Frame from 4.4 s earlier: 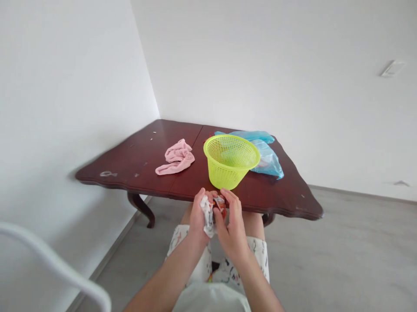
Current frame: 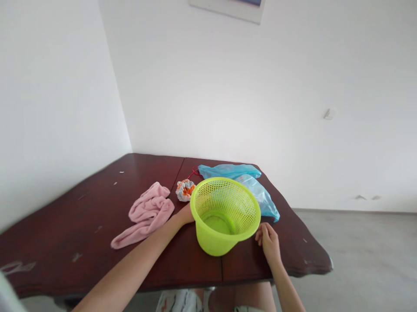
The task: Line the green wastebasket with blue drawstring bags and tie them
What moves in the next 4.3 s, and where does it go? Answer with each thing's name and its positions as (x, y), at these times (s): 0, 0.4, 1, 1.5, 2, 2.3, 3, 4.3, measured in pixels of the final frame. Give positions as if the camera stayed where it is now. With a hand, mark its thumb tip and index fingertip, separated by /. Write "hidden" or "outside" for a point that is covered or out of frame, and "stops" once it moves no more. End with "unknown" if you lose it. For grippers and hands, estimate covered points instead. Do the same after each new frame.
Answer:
blue drawstring bag: (259, 196) (259, 196) (248, 187) (239, 180) (227, 175) (224, 175) (222, 174) (217, 173)
right hand: (262, 222)/(258, 231) (259, 215)/(256, 223) unknown

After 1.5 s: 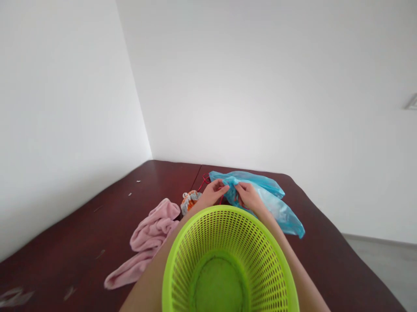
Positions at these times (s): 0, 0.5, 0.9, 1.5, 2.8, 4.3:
blue drawstring bag: (268, 206) (251, 199) (246, 199) (243, 198) (236, 195) (234, 194)
right hand: (229, 183)/(233, 196) (245, 176)/(249, 181) (234, 186)/(239, 188) (238, 184)/(240, 191) (230, 198)/(238, 198) (235, 185)/(239, 196)

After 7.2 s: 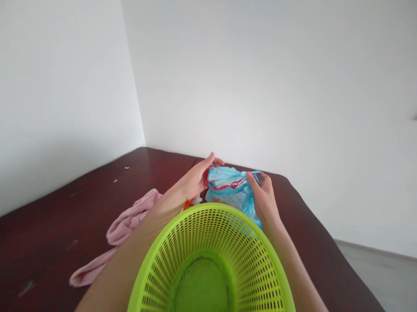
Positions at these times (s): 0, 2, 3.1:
right hand: (247, 173)/(256, 170) (285, 167)/(281, 176) (288, 186)/(304, 188)

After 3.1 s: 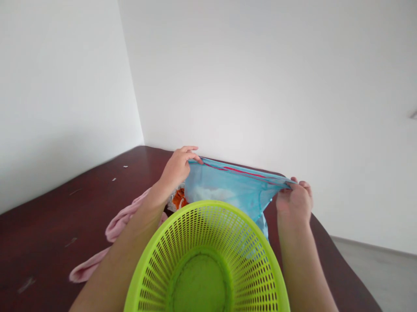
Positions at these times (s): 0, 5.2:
blue drawstring bag: (232, 188) (269, 209)
left hand: (186, 163)/(200, 163) (232, 180)/(233, 177)

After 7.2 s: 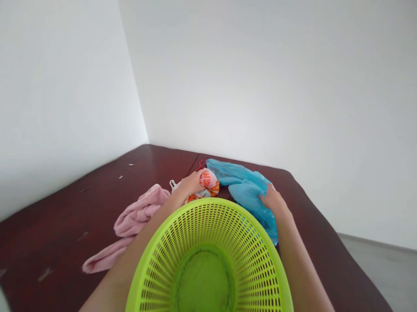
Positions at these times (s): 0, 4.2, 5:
blue drawstring bag: (255, 202) (314, 247) (314, 247)
pink-white plastic bag with orange print: (208, 182) (231, 171) (216, 170)
left hand: (205, 188)/(207, 172) (227, 174)/(221, 161) (213, 165)/(204, 157)

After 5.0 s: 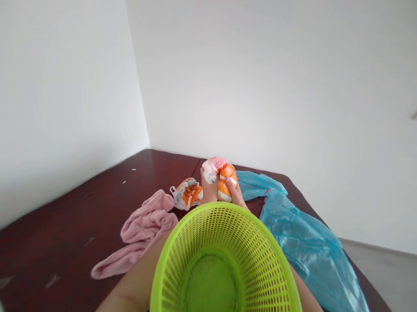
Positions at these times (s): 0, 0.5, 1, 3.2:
pink-white plastic bag with orange print: (220, 176) (239, 181) (236, 180) (206, 184)
left hand: (217, 170)/(208, 163) (232, 189)/(231, 174) (240, 195)/(234, 162) (212, 186)/(202, 175)
right hand: (225, 178)/(225, 172) (238, 177)/(244, 174) unknown

